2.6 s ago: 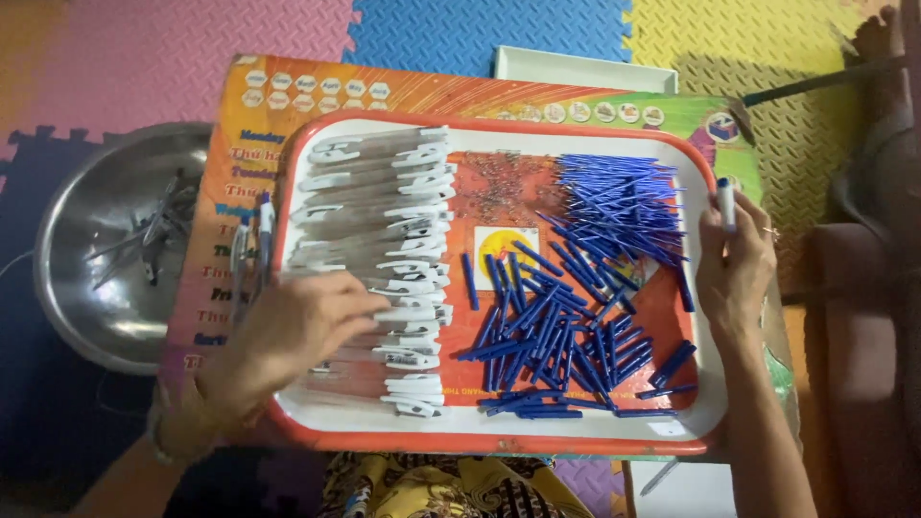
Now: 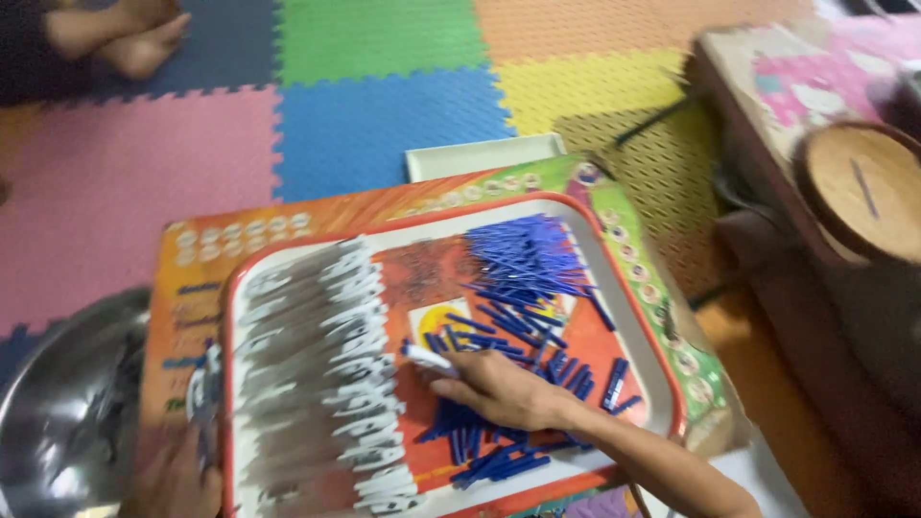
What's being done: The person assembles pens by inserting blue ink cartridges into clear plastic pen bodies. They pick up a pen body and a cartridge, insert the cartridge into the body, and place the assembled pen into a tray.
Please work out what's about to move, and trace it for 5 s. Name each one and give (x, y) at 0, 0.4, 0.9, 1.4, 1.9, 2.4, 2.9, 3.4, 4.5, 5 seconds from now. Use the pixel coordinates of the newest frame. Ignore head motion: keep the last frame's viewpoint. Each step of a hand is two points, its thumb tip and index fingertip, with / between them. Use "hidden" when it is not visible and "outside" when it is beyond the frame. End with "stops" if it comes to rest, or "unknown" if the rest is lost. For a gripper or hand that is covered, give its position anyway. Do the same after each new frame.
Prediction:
clear pen with white clip and blue button: (429, 360) (446, 356) (479, 310) (453, 321) (441, 333) (442, 442) (455, 304) (515, 279) (476, 265) (499, 257)
clear pen body with white clip: hidden (213, 421) (181, 422) (335, 380) (355, 381) (370, 382) (400, 420) (374, 450) (410, 323) (346, 293)
blue plastic plunger tube: hidden hidden hidden (324, 309) (345, 315) (362, 310) hidden hidden hidden hidden
thin blue ink cartridge: hidden hidden hidden hidden hidden hidden hidden (407, 377) (453, 319) (461, 287)
left hand: (215, 477)/(196, 422) (215, 463)/(207, 453) (192, 448)/(201, 421) (339, 386)/(355, 363) (366, 395)/(372, 356) (383, 387)/(387, 349) (409, 430)/(426, 372) (384, 450)/(401, 363) (366, 353)/(368, 342) (305, 309)/(318, 306)
right hand: (436, 387)/(429, 380) (435, 386)/(418, 379) (458, 330)/(441, 362) (367, 366)/(375, 350) (357, 369)/(368, 360) (385, 394)/(387, 392) (412, 348)/(414, 352) (495, 329)/(505, 347) (448, 306)/(435, 313) (485, 283)/(484, 284)

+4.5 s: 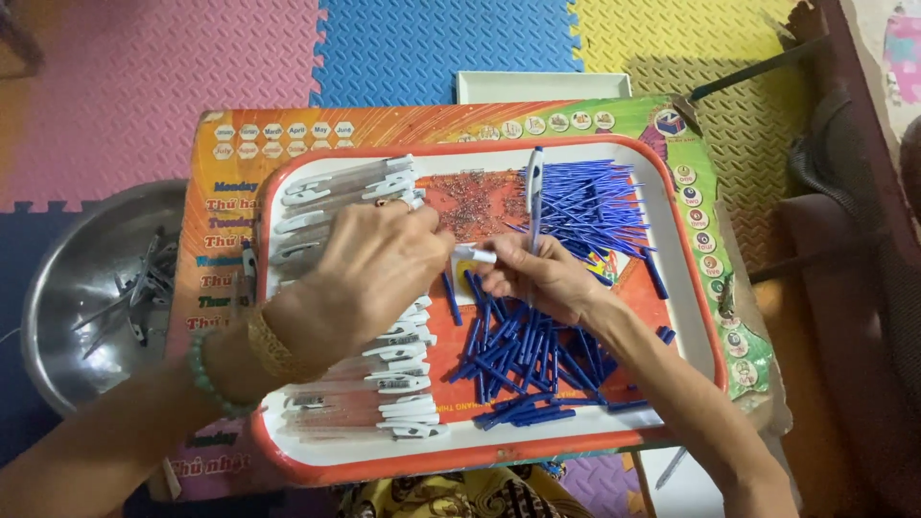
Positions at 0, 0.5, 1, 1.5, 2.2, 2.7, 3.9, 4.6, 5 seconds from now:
clear pen with white clip and blue button: (535, 204) (559, 200) (607, 193) (627, 207) (636, 204) (509, 243) (571, 275) (555, 290) (532, 333)
clear pen body with white clip: (458, 255) (393, 213) hidden hidden hidden hidden hidden hidden hidden
clear pen body with white clip: (224, 353) (224, 353) (224, 353) (224, 353) (222, 343) (376, 368) (433, 307) (429, 298) (425, 299)
thin blue ink cartridge: (501, 259) (511, 225) (549, 220) hidden hidden hidden hidden hidden hidden
blue plastic plunger tube: hidden hidden hidden hidden hidden (430, 253) (444, 229) stops
left hand: (407, 279)/(411, 268) (348, 222)/(361, 221) (337, 301)/(344, 285) (193, 347)/(171, 317) (228, 345)/(227, 345) (391, 366)/(403, 350) (455, 301)/(457, 259) (457, 305)/(456, 271) (453, 302)/(444, 273)
right hand: (498, 243)/(482, 249) (539, 226)/(537, 227) (580, 217)/(577, 210) (621, 217)/(624, 211) (629, 218)/(631, 206) (483, 302)/(445, 296) (469, 285)/(477, 291) (455, 290)/(471, 278) (450, 302)/(457, 303)

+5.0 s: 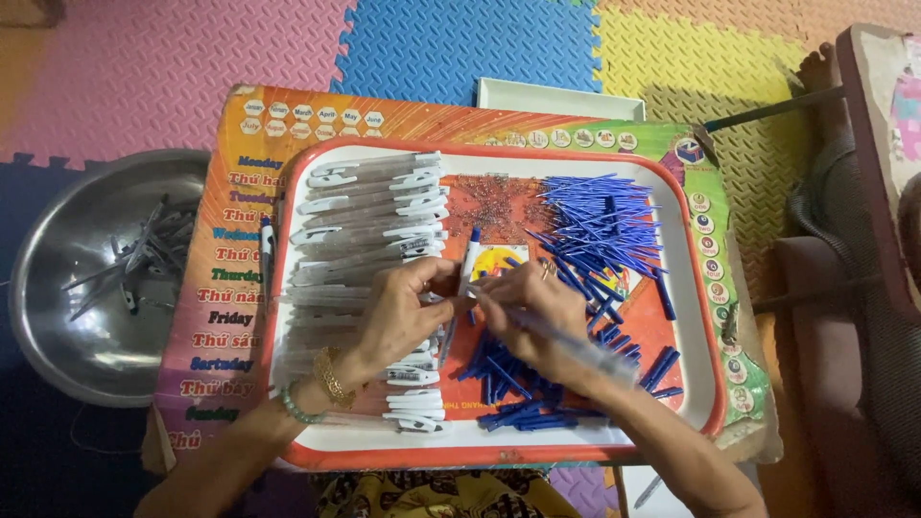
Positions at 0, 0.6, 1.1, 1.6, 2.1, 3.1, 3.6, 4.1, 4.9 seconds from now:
clear pen with white clip and blue button: (561, 340) (578, 314) (573, 323) (595, 319) (684, 176) (714, 202) (709, 205) (666, 210) (742, 218)
clear pen body with white clip: (460, 295) (462, 294) (464, 291) (461, 299) (454, 360) (414, 266) (404, 247) hidden hidden
blue plastic plunger tube: (475, 235) (480, 229) (478, 229) (493, 244) (578, 242) (604, 215) (615, 204) (615, 204) hidden
thin blue ink cartridge: hidden hidden hidden hidden (520, 290) hidden hidden (549, 255) hidden
left hand: (480, 301)/(473, 272) (480, 296)/(481, 277) (483, 297)/(479, 274) (475, 308)/(480, 285) (471, 354)/(498, 292) (420, 273)/(441, 262) (413, 250)/(422, 242) (500, 275)/(507, 248) (291, 196)/(293, 186)
right hand: (482, 300)/(489, 303) (483, 289)/(493, 292) (484, 289)/(490, 291) (523, 280)/(509, 263) (620, 204)/(599, 228) (663, 209)/(647, 212) (661, 210)/(645, 213) (617, 229)/(602, 231) (705, 233)/(686, 238)

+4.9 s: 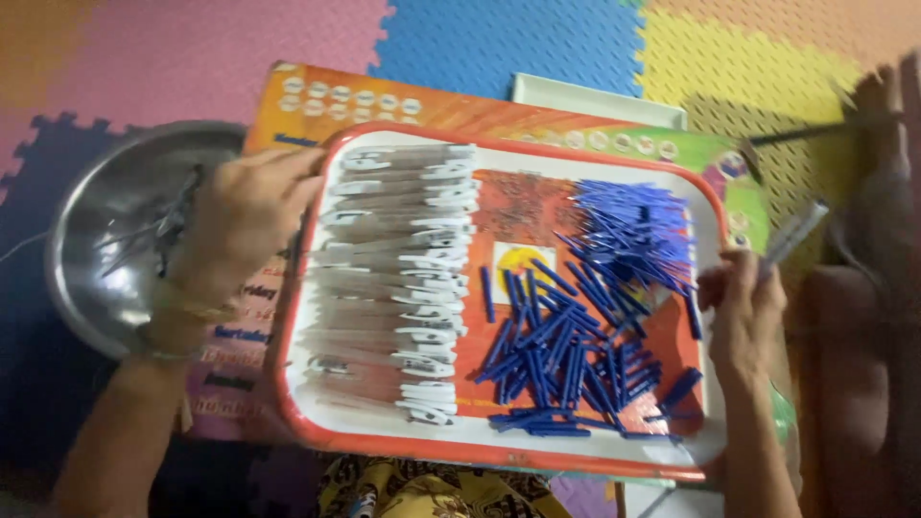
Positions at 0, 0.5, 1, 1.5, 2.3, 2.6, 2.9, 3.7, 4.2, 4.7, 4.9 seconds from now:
clear pen with white clip and blue button: (784, 242) (764, 250) (760, 249) (755, 245) (757, 246) (755, 245) (753, 243) (777, 251) (648, 291) (624, 298) (621, 295)
clear pen body with white clip: hidden hidden hidden hidden hidden (243, 330) (241, 288) (229, 287) (460, 280) (492, 287) (495, 288)
clear pen with white clip and blue button: hidden hidden hidden hidden hidden (234, 340) (245, 303) (274, 282) stops
blue plastic plunger tube: hidden hidden hidden hidden hidden hidden hidden (241, 238) (471, 205) (503, 219) (512, 222)
left hand: (324, 178)/(327, 169) (300, 246)/(301, 201) (330, 191)/(330, 147) (308, 239)/(313, 200) (320, 466)/(280, 319) (290, 404)/(262, 319) (277, 328)/(274, 270) (240, 296)/(233, 272) (470, 286)/(482, 246) (503, 300)/(513, 271) (505, 300)/(518, 271)
right hand: (743, 253)/(721, 257) (733, 259)/(704, 270) (725, 262)/(699, 274) (722, 260)/(699, 270) (719, 262)/(702, 271) (718, 262)/(699, 271) (719, 261)/(697, 271) (756, 266)/(694, 300) (538, 300)/(560, 289) (520, 281)/(542, 285) (514, 279)/(537, 284)

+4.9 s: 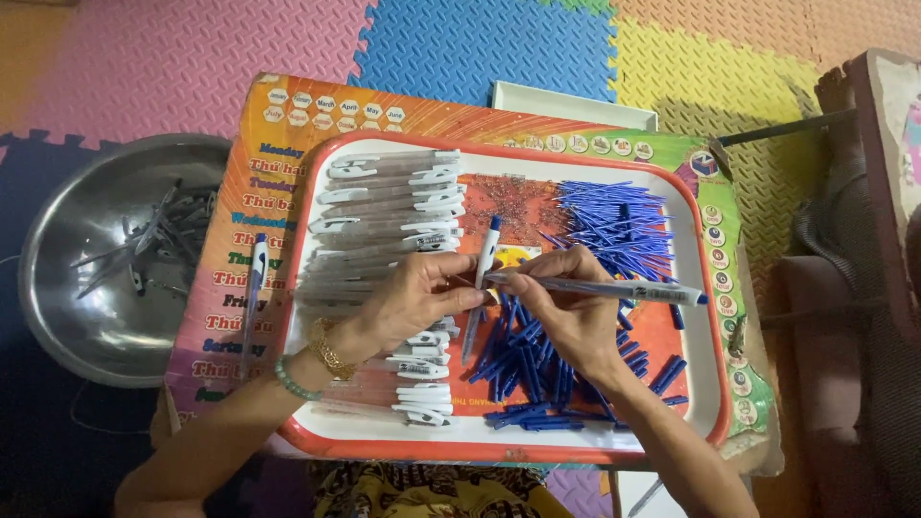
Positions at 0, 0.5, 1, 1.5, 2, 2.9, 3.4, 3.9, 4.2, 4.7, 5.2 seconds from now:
clear pen with white clip and blue button: (602, 288) (601, 285) (576, 357) (589, 249) (711, 177) (669, 200) (656, 195) (720, 198) (713, 223) (710, 233) (694, 234)
clear pen body with white clip: (481, 288) (482, 288) (481, 294) (483, 316) (462, 372) (453, 283) (447, 205) (446, 200) hidden hidden hidden
blue plastic plunger tube: (495, 223) (498, 224) (500, 224) (526, 260) (613, 225) (636, 212) hidden hidden hidden hidden hidden
thin blue ink cartridge: hidden hidden hidden hidden (523, 302) (551, 254) (556, 222) (621, 223) hidden hidden hidden
left hand: (492, 298)/(502, 271) (496, 296)/(506, 263) (491, 295)/(503, 272) (493, 322)/(515, 268) (476, 369)/(517, 298) (465, 293)/(496, 252) (456, 209)/(458, 213) (445, 202)/(450, 203) (379, 299)/(391, 278) (323, 301)/(333, 271) (258, 314)/(234, 299)
right hand: (499, 277)/(521, 281) (498, 272)/(519, 277) (499, 292)/(512, 302) (542, 267)/(523, 251) (643, 203)/(624, 218) (610, 228)/(598, 246) (614, 213)/(602, 217) (659, 222)/(651, 223) (682, 243)/(671, 237) (677, 251)/(668, 245) (666, 256)/(660, 254)

